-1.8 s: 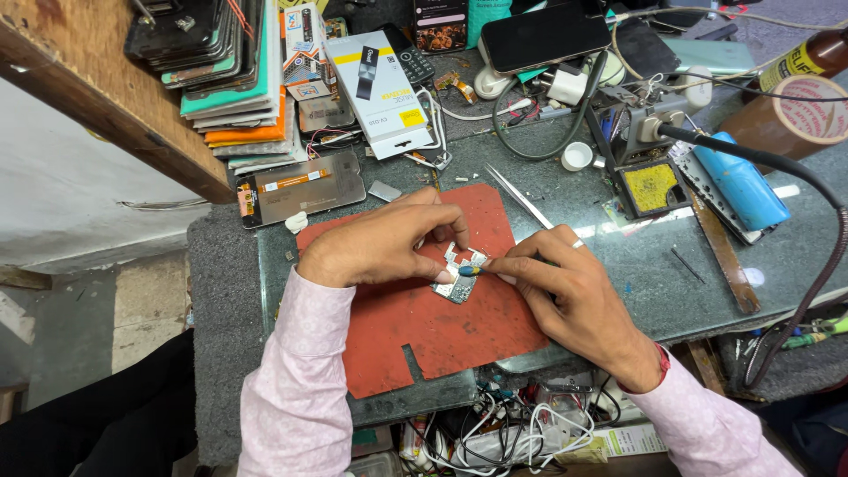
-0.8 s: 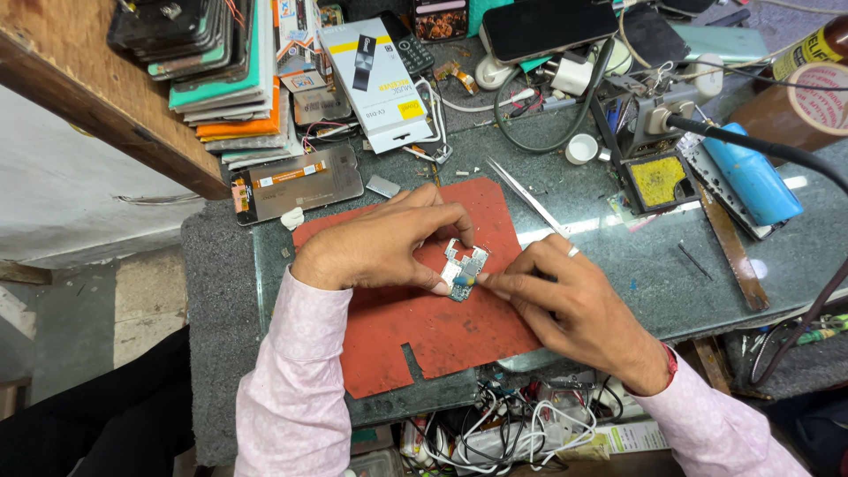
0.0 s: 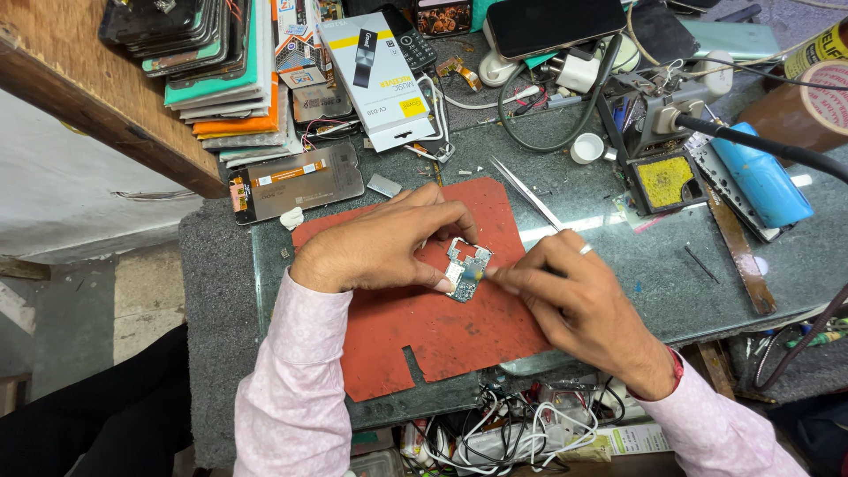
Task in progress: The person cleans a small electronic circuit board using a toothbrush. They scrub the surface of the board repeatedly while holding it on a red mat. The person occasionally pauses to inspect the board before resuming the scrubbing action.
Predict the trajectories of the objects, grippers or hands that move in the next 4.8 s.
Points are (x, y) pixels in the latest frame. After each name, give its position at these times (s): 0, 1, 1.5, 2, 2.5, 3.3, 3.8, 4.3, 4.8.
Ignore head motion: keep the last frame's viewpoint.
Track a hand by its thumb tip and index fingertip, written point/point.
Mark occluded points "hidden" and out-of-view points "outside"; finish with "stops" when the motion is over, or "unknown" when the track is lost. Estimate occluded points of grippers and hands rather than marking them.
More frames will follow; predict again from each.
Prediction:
right hand: (520, 289)/(498, 273) (533, 280)/(499, 268) (533, 281)/(499, 272) (536, 280)/(503, 270) (534, 288)/(500, 279) (533, 282)/(502, 264) (526, 288)/(496, 274) (528, 285)/(496, 269) (533, 282)/(498, 260)

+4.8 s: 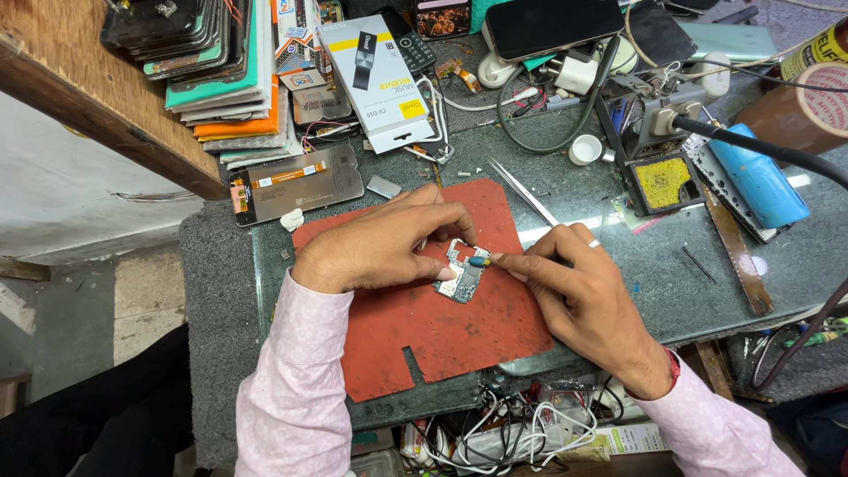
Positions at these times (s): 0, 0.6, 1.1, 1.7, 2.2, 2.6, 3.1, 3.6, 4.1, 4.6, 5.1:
blue and green toothbrush: (500, 264) (498, 266) (496, 270) (496, 270) (500, 262) (502, 260) (498, 268) (492, 280) (488, 287) stops
left hand: (452, 285)/(468, 243) (452, 286)/(467, 244) (453, 286)/(466, 244) (453, 286)/(466, 244) (452, 286)/(467, 244) (452, 284)/(467, 242) (451, 282)/(464, 242) (453, 282)/(465, 244) (465, 268)/(463, 243) (498, 256)/(476, 235) (502, 254)/(477, 234)
right hand: (533, 281)/(499, 259) (530, 284)/(497, 263) (525, 286)/(493, 267) (526, 289)/(497, 268) (528, 281)/(501, 261) (529, 279)/(500, 260) (529, 284)/(495, 267) (524, 293)/(487, 275) (514, 304)/(478, 287) (512, 307)/(478, 288) (521, 308)/(481, 288)

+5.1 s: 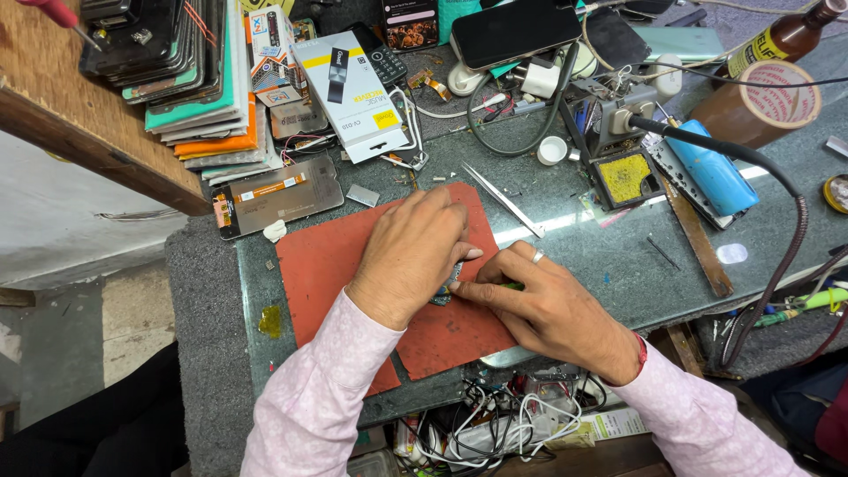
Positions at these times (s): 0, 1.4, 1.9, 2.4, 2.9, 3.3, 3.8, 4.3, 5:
left hand: (476, 254)/(452, 237) (460, 242)/(456, 229) (450, 240)/(455, 214) (446, 182)/(448, 167) (453, 187)/(461, 157) (459, 200)/(469, 162) (467, 201)/(469, 176) (469, 203)/(470, 193) (468, 207)/(464, 201)
right hand: (495, 304)/(457, 287) (485, 304)/(456, 288) (488, 301)/(457, 288) (479, 300)/(458, 274) (493, 201)/(486, 179) (483, 206)/(476, 190) (484, 213)/(481, 197) (486, 209)/(483, 195) (481, 216)/(486, 204)

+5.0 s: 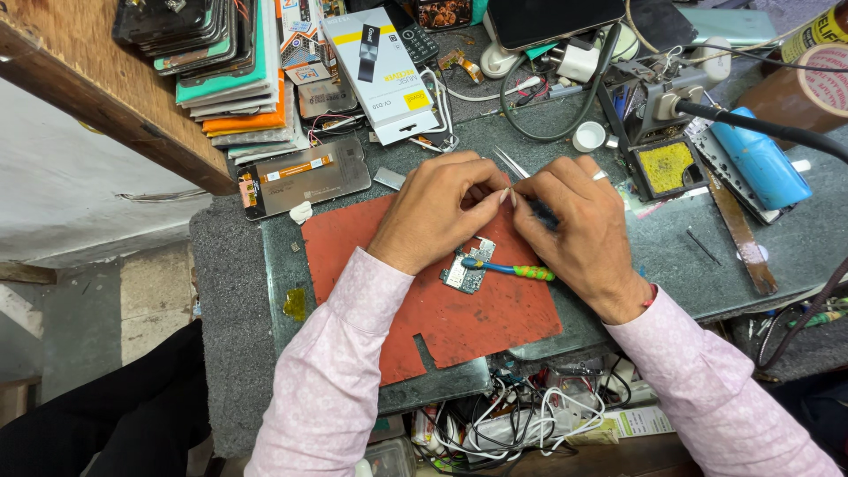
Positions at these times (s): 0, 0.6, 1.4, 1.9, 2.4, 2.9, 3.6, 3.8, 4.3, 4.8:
blue and green toothbrush: (509, 269) (509, 269) (509, 269) (509, 269) (509, 269) (509, 269) (509, 269) (507, 268) (510, 247) (498, 255)
left hand: (503, 194)/(499, 188) (504, 180)/(500, 178) (502, 180)/(495, 179) (502, 181)/(496, 186) (502, 179)/(495, 186) (504, 182)/(495, 190) (480, 187)/(467, 178) (471, 187)/(465, 176) (447, 291)/(477, 238) (454, 291)/(471, 238)
right hand: (516, 204)/(522, 192) (514, 197)/(519, 188) (514, 196)/(514, 184) (515, 199)/(515, 188) (517, 198)/(511, 191) (514, 197)/(510, 187) (505, 271)/(506, 234) (505, 289)/(504, 257) (521, 255)/(519, 241) (517, 272)/(497, 256)

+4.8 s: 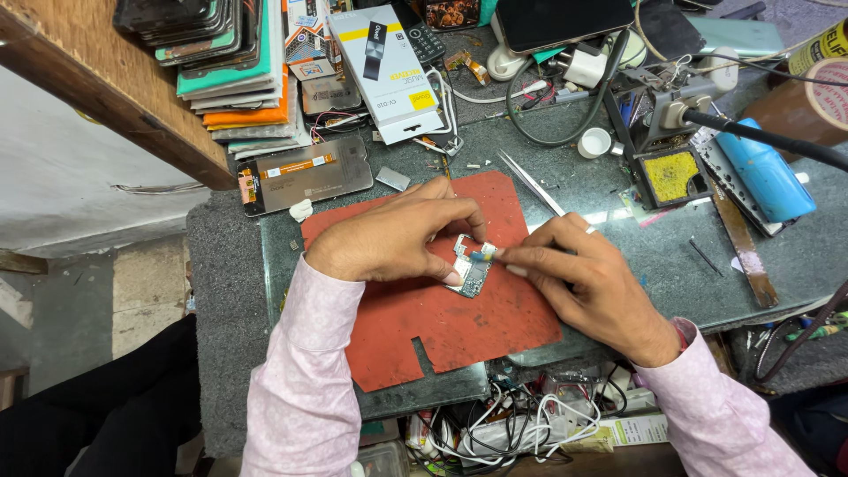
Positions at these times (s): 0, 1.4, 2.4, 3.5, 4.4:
blue and green toothbrush: (506, 258) (508, 259) (506, 261) (509, 254) (515, 274)
right hand: (524, 276)/(506, 260) (534, 275)/(497, 261) (537, 276)/(492, 252) stops

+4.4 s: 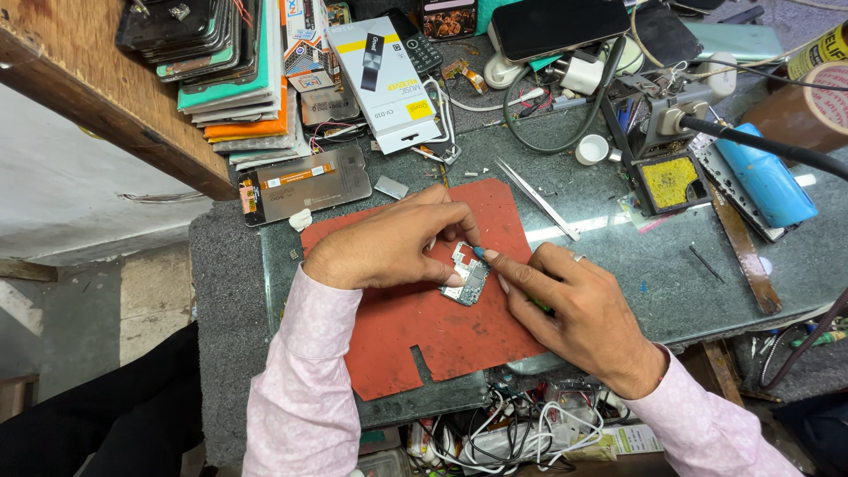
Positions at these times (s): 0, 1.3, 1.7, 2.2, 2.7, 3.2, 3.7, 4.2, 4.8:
right hand: (510, 292)/(489, 255) (508, 294)/(492, 262) (508, 297)/(491, 263) (511, 301)/(490, 267) (510, 299)/(490, 270) (506, 299)/(488, 268) (503, 296)/(487, 260) (506, 302)/(488, 269) (506, 303)/(488, 272)

